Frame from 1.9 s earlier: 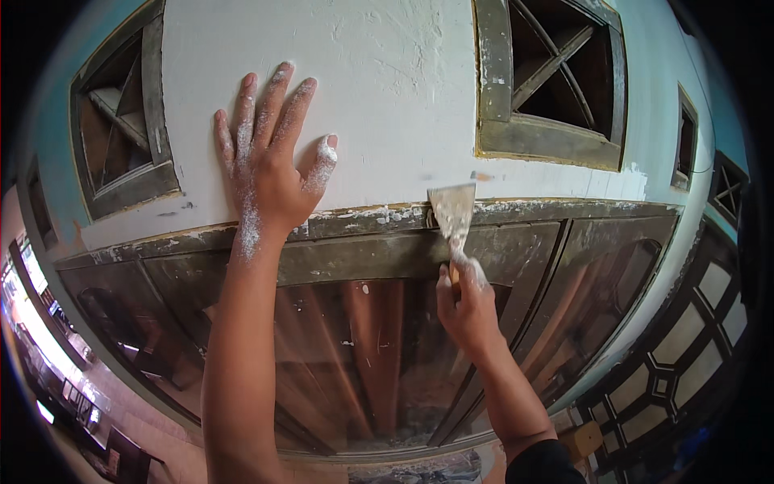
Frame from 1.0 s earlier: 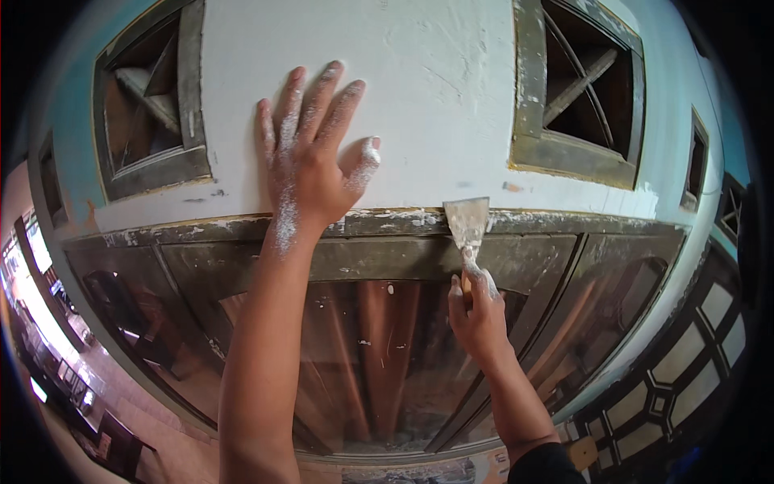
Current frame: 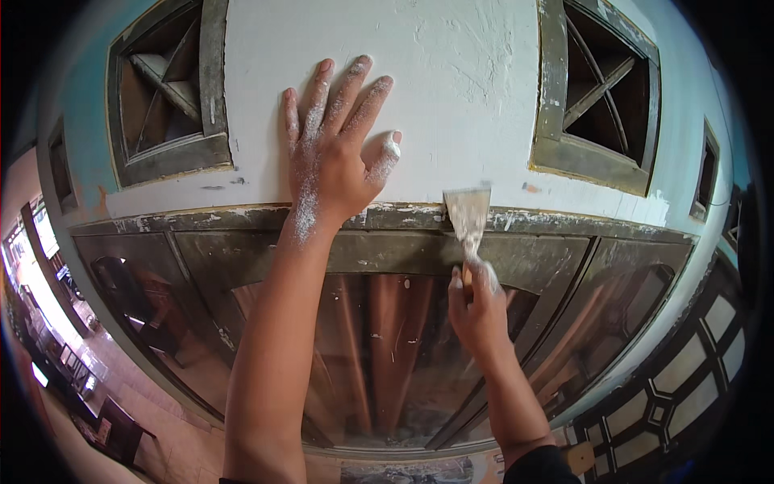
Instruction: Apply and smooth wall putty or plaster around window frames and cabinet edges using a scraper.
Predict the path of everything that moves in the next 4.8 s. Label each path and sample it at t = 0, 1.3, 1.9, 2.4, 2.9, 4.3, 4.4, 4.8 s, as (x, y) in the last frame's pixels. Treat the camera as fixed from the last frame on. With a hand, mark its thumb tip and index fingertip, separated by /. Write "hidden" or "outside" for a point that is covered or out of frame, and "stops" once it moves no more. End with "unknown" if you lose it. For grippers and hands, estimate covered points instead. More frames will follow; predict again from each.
metal putty scraper with yellow handle: (468, 232) (440, 219) (427, 228) (415, 222) (408, 212) (384, 208) (378, 235) (367, 214)
left hand: (388, 135)/(384, 85) (302, 152)/(308, 106) (302, 155)/(306, 108) unknown
right hand: (455, 269)/(461, 249) (424, 272)/(430, 235) (410, 276)/(416, 241) (404, 276)/(407, 247) (395, 265)/(399, 239) (365, 266)/(371, 238) (363, 273)/(370, 245) (352, 267)/(357, 237)

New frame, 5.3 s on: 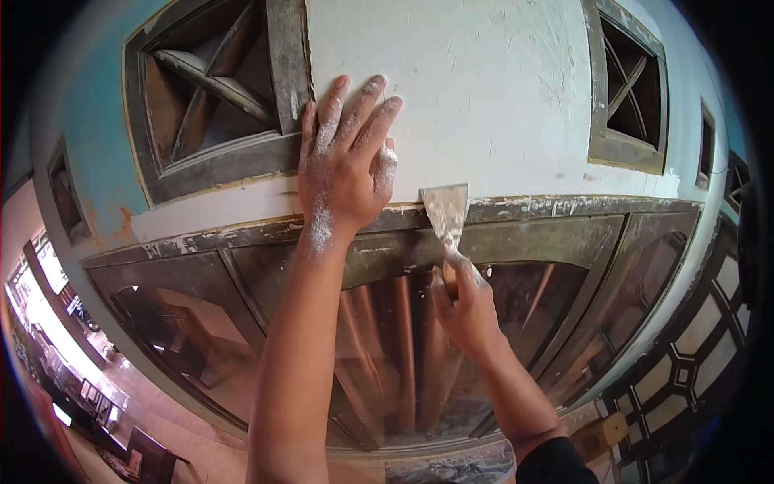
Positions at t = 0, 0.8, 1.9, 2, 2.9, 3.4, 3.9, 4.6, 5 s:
metal putty scraper with yellow handle: (449, 230) (488, 202) (515, 206) (523, 180) (539, 185) (550, 208) (558, 178) (566, 173) (566, 141)
left hand: (381, 145)/(397, 103) (373, 144)/(386, 100) (377, 146)/(389, 102) (374, 146)/(387, 102) (460, 134)/(456, 80) unknown
right hand: (433, 271)/(442, 244) (473, 250)/(483, 223) (503, 243)/(514, 220) (507, 235)/(515, 213) (524, 236)/(533, 212) (540, 245)/(548, 223) (545, 224)/(554, 201) (556, 213)/(562, 190) (555, 196)/(560, 175)

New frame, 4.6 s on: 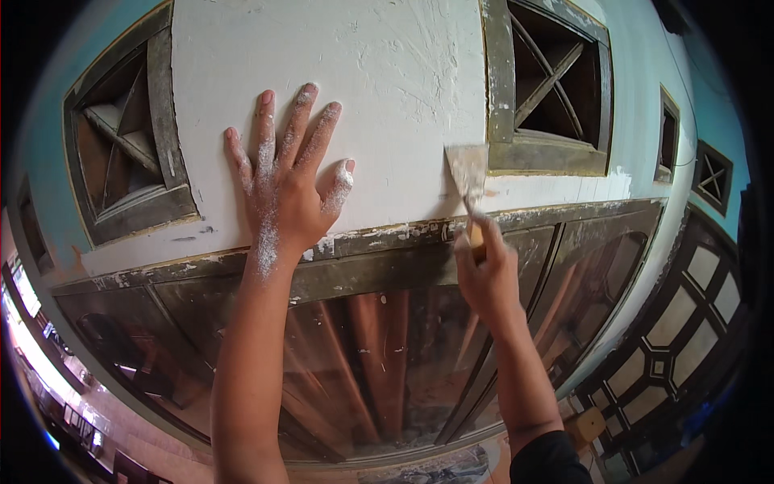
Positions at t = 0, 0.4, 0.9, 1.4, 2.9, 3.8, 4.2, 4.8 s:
metal putty scraper with yellow handle: (469, 189) (470, 153) (470, 178) (460, 175) (435, 150) (449, 171) (448, 203) (451, 193)
right hand: (458, 234)/(465, 207) (457, 215)/(464, 190) (458, 224)/(467, 200) (447, 232)/(455, 206) (417, 209)/(429, 191) (436, 230)/(446, 214) (437, 250)/(447, 232) (438, 248)/(447, 227)

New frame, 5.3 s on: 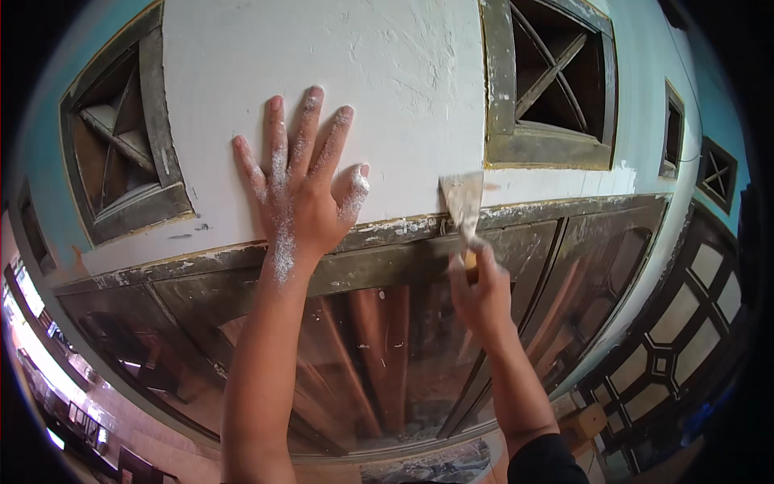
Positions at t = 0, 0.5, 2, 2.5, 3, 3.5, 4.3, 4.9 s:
metal putty scraper with yellow handle: (466, 215) (469, 214) (460, 185) (422, 222) (374, 207) (357, 219) (369, 196) (358, 202)
left hand: (355, 168)/(345, 115) (356, 167)/(347, 114) (348, 182)/(343, 128) (339, 198)/(331, 140) (303, 215)/(291, 164) (290, 215)/(279, 165) (271, 213)/(260, 167) (271, 210)/(262, 164)
right hand: (451, 259)/(460, 238) (452, 263)/(461, 240) (437, 242)/(450, 226) (405, 264)/(417, 250) (369, 266)/(376, 249) (353, 270)/(361, 252) (406, 247)/(384, 221) (387, 257)/(369, 227)

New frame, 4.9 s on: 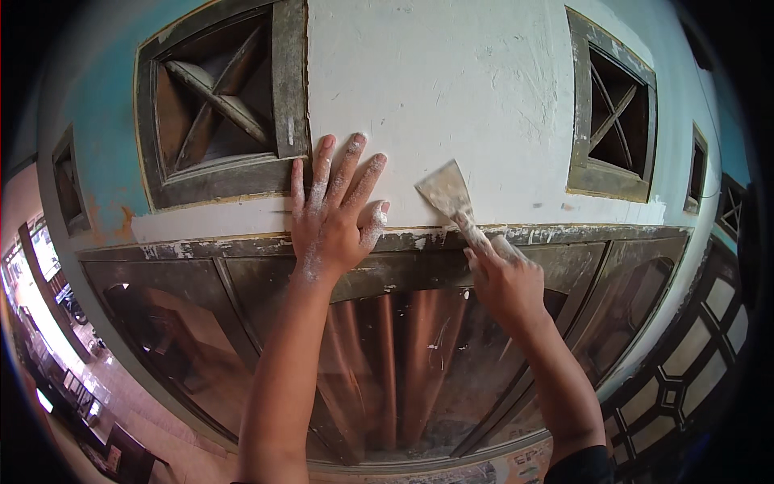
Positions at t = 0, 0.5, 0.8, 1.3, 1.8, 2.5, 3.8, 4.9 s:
metal putty scraper with yellow handle: (456, 208) (456, 194) (456, 185) (449, 174) (452, 176) (426, 179) (361, 240) (353, 201)
left hand: (379, 203)/(381, 157) (379, 202)/(381, 155) (382, 202)/(382, 155) (378, 204)/(377, 158) (380, 202)/(378, 156) (392, 199)/(374, 153) (358, 285)/(362, 236) (354, 262)/(355, 201)
right hand: (475, 260)/(464, 231) (470, 249)/(461, 217) (468, 240)/(459, 199) (464, 231)/(458, 201) (464, 229)/(458, 188) (437, 237)/(436, 208) (459, 129)/(444, 88) (459, 129)/(450, 85)

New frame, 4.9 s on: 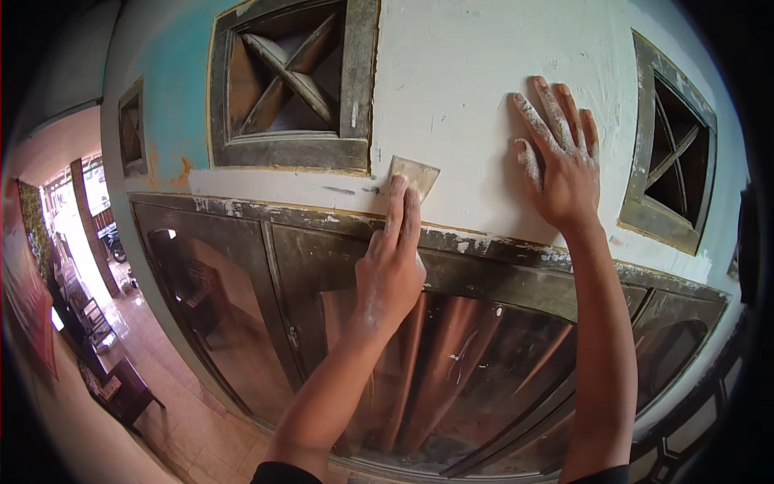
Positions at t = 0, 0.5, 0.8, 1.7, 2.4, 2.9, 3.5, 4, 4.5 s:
metal putty scraper with yellow handle: (409, 194) (412, 214) (419, 214) (431, 182) (448, 210) (445, 240) (446, 195) (445, 218) (444, 191)
left hand: (399, 253)/(410, 193) (403, 264)/(417, 206) (406, 270)/(420, 210) (418, 244)/(434, 184) (432, 269)/(449, 208) (431, 279)/(449, 226) (433, 251)/(451, 192) (435, 257)/(449, 199) (429, 242)/(447, 184)
right hand: (522, 141)/(517, 95) (522, 142)/(514, 100) (523, 141)/(516, 99) (533, 139)/(526, 100) (529, 141)/(526, 104) (527, 141)/(523, 106) (530, 141)/(527, 108) stops

